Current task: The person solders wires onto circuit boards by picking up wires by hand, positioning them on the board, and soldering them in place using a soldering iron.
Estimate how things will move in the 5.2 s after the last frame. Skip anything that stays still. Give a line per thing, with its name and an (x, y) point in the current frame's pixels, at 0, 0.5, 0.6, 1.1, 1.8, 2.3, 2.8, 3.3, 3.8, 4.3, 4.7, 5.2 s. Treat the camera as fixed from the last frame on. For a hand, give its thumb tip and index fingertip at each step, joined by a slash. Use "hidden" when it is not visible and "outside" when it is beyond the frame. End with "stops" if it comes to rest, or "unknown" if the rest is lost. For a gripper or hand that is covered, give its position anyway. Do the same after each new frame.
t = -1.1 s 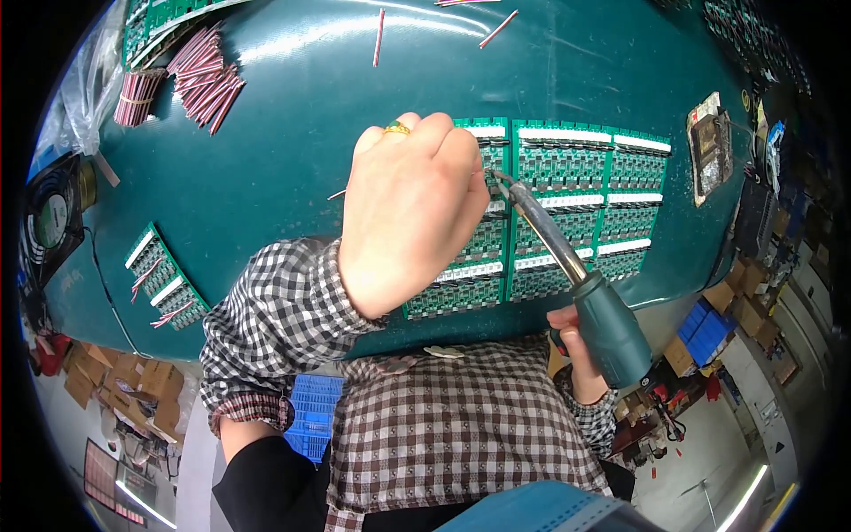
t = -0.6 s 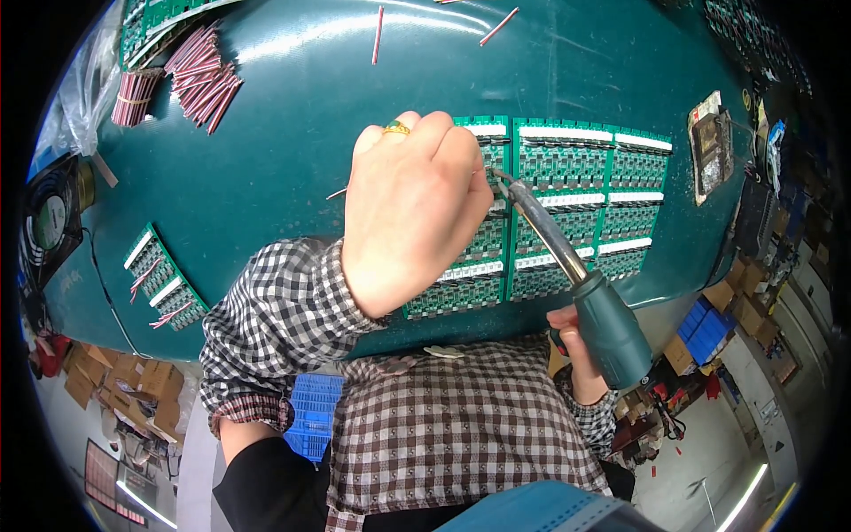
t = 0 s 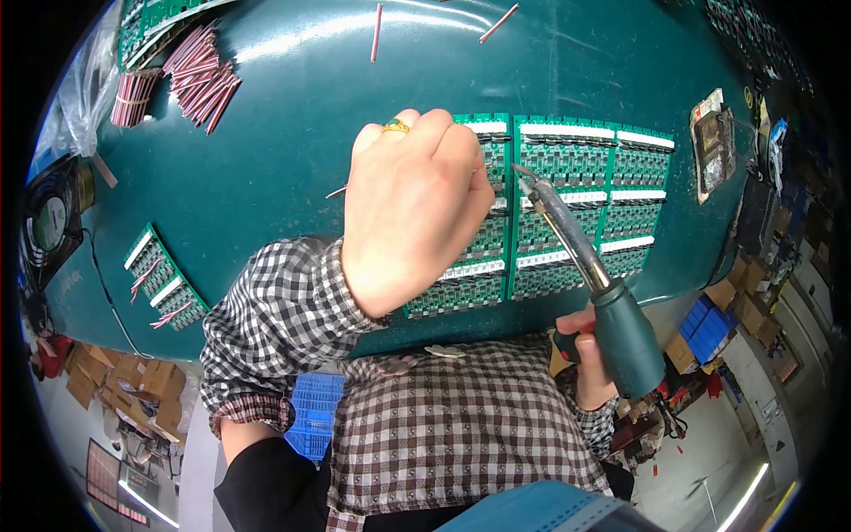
green soldering gun: (609, 301) (625, 281) (626, 279) (623, 271) (623, 269) (632, 257) (745, 336) (673, 274) (628, 273) (620, 274) stops
short red and white wire: (477, 168) (470, 169) (469, 170) (470, 173) (474, 170) (465, 168) (456, 166) hidden hidden hidden hidden hidden
right hand: (563, 341)/(582, 308) (622, 325)/(601, 286) (623, 324)/(604, 280) (621, 315)/(599, 277) (619, 316)/(599, 275) (642, 294)/(607, 274) (725, 332)/(724, 309) (668, 318)/(654, 275) (617, 323)/(608, 285) (604, 325)/(602, 280) (601, 322)/(602, 277) (594, 322)/(597, 278)

